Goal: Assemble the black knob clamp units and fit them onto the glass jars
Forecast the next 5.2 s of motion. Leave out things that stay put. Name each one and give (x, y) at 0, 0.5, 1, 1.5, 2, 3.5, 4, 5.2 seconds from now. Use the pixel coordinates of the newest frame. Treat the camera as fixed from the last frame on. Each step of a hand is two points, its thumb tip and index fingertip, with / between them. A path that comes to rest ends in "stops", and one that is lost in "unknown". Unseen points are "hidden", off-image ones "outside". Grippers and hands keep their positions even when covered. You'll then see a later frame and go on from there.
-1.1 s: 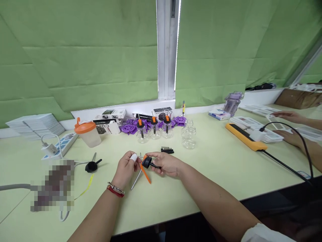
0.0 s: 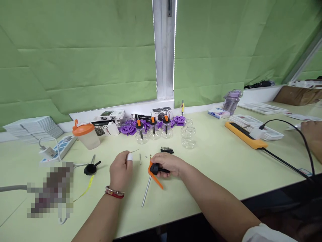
black pump cap with metal spout: (155, 169) (158, 158) (153, 163) (160, 147) (154, 152) hidden (109, 151) (109, 151)
orange bent lever: (154, 177) (157, 166) (152, 173) (120, 162) (124, 163) (121, 161) hidden hidden
thin metal pin: (135, 151) (135, 157) (135, 157) (135, 158) (135, 158) (135, 158) (135, 158) hidden
clear glass jar: (141, 137) (141, 137) (141, 137) (141, 137) (141, 137) (141, 137) (142, 133) (125, 191)
black pump cap with orange lever: (139, 126) (139, 126) (139, 126) (139, 126) (139, 126) (139, 126) (138, 123) (125, 164)
black plastic pump tube: (141, 134) (141, 134) (141, 134) (141, 134) (141, 134) (141, 134) hidden (125, 187)
left hand: (129, 157)/(132, 156) (133, 166)/(137, 168) (148, 163)/(148, 158) (118, 158)/(119, 157) (121, 156)/(121, 156) (115, 144)/(114, 142) (138, 127)/(137, 118) (128, 158)/(131, 157)
right hand: (150, 161)/(153, 165) (157, 150)/(157, 156) (151, 154)/(152, 158) (161, 141)/(160, 144) (154, 146)/(153, 148) (152, 150)/(149, 148) (159, 141)/(157, 142) (149, 153)/(152, 156)

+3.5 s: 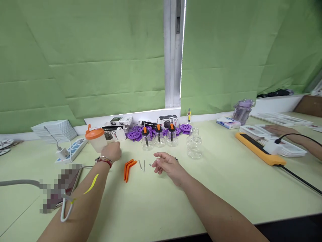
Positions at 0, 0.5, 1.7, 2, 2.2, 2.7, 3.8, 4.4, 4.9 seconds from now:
clear glass jar: (147, 143) (148, 140) (127, 198) (128, 195) (128, 196) (120, 195) (118, 195) (120, 195) (120, 193)
black pump cap with orange lever: (145, 132) (144, 130) (129, 170) (130, 169) (131, 170) (128, 170) (127, 170) (123, 167) (121, 166)
small brass nozzle tip: hidden hidden hidden hidden hidden (154, 162) (153, 163) (153, 170) (152, 170)
black plastic pump tube: (147, 141) hidden (128, 194) (129, 193) (129, 194) (122, 186) (121, 186) (121, 188) (120, 185)
left hand: (122, 149)/(121, 147) (144, 134)/(144, 125) (133, 164)/(136, 163) (134, 165)/(137, 163) (135, 165)/(137, 164) (131, 164)/(136, 160) (132, 164)/(137, 162) (127, 161)/(130, 159) (124, 159)/(128, 159)
right hand: (156, 158)/(154, 156) (164, 150)/(162, 151) (154, 161)/(156, 164) (154, 161)/(157, 164) (154, 161)/(157, 165) (155, 163)/(153, 162) (153, 165)/(152, 162) (154, 171)/(154, 173) (153, 169)/(154, 169)

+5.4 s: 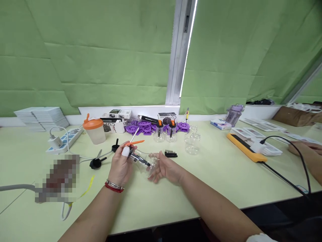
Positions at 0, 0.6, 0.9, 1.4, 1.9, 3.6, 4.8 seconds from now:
clear glass jar: (147, 164) (154, 163) (155, 159) (157, 167) (157, 166) (207, 142) (205, 143)
black pump cap with orange lever: (129, 151) (136, 161) (135, 159) (138, 162) (139, 162) hidden (145, 155)
black plastic pump tube: (144, 162) (154, 163) (152, 159) (156, 166) (154, 165) hidden (159, 156)
left hand: (130, 146)/(129, 142) (136, 149)/(137, 158) (135, 151)/(138, 158) (139, 152)/(139, 160) (138, 151)/(138, 161) unknown
right hand: (157, 152)/(149, 159) (156, 173)/(156, 151) (165, 152)/(160, 152) (162, 159)/(158, 157) (158, 169)/(158, 156) (202, 147)/(212, 143) (163, 157)/(159, 162)

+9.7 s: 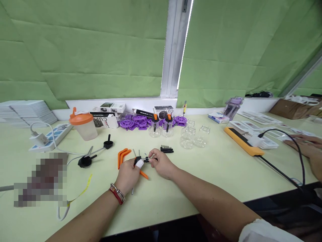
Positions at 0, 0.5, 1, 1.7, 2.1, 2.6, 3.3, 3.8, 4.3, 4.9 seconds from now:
black pump cap with orange lever: (138, 161) (138, 161) (138, 161) (138, 161) (138, 165) (133, 165) stops
black plastic pump tube: (147, 160) (147, 160) (147, 161) (148, 160) (154, 164) (160, 162) (162, 160) stops
small metal spring: hidden hidden hidden hidden (149, 164) (156, 163) (157, 160) stops
left hand: (142, 164)/(143, 163) (142, 163)/(143, 164) (142, 163)/(143, 164) (143, 162)/(143, 164) (144, 165)/(137, 169) (137, 165)/(129, 172) (135, 166)/(127, 172) (135, 168)/(128, 173) stops
right hand: (150, 160)/(149, 158) (150, 160)/(149, 158) (150, 160)/(149, 159) (150, 160)/(149, 156) (156, 164)/(156, 165) (162, 162)/(163, 164) (161, 149)/(160, 149) (160, 147)/(158, 148) (163, 151)/(159, 148) (149, 151)/(148, 151)

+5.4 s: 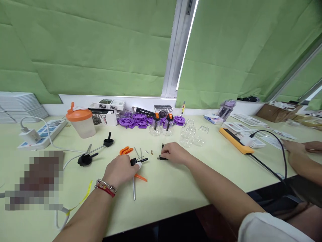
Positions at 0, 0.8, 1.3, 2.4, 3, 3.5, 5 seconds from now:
black plastic pump tube: (164, 158) (168, 157) (169, 155) stops
small metal spring: (158, 158) (159, 158) (159, 158) (163, 139) (164, 139) (166, 136) (164, 143)
left hand: (139, 163)/(129, 170) (159, 159)/(159, 161) (155, 157)/(154, 163) (155, 153)/(155, 155) (157, 155)/(157, 157) (156, 155)/(155, 159) (132, 149)/(133, 152)
right hand: (161, 155)/(161, 156) (170, 158)/(168, 158) (171, 157)/(169, 156) (166, 141)/(161, 138) (163, 142)/(162, 139) (168, 139)/(164, 136) (167, 141)/(165, 143)

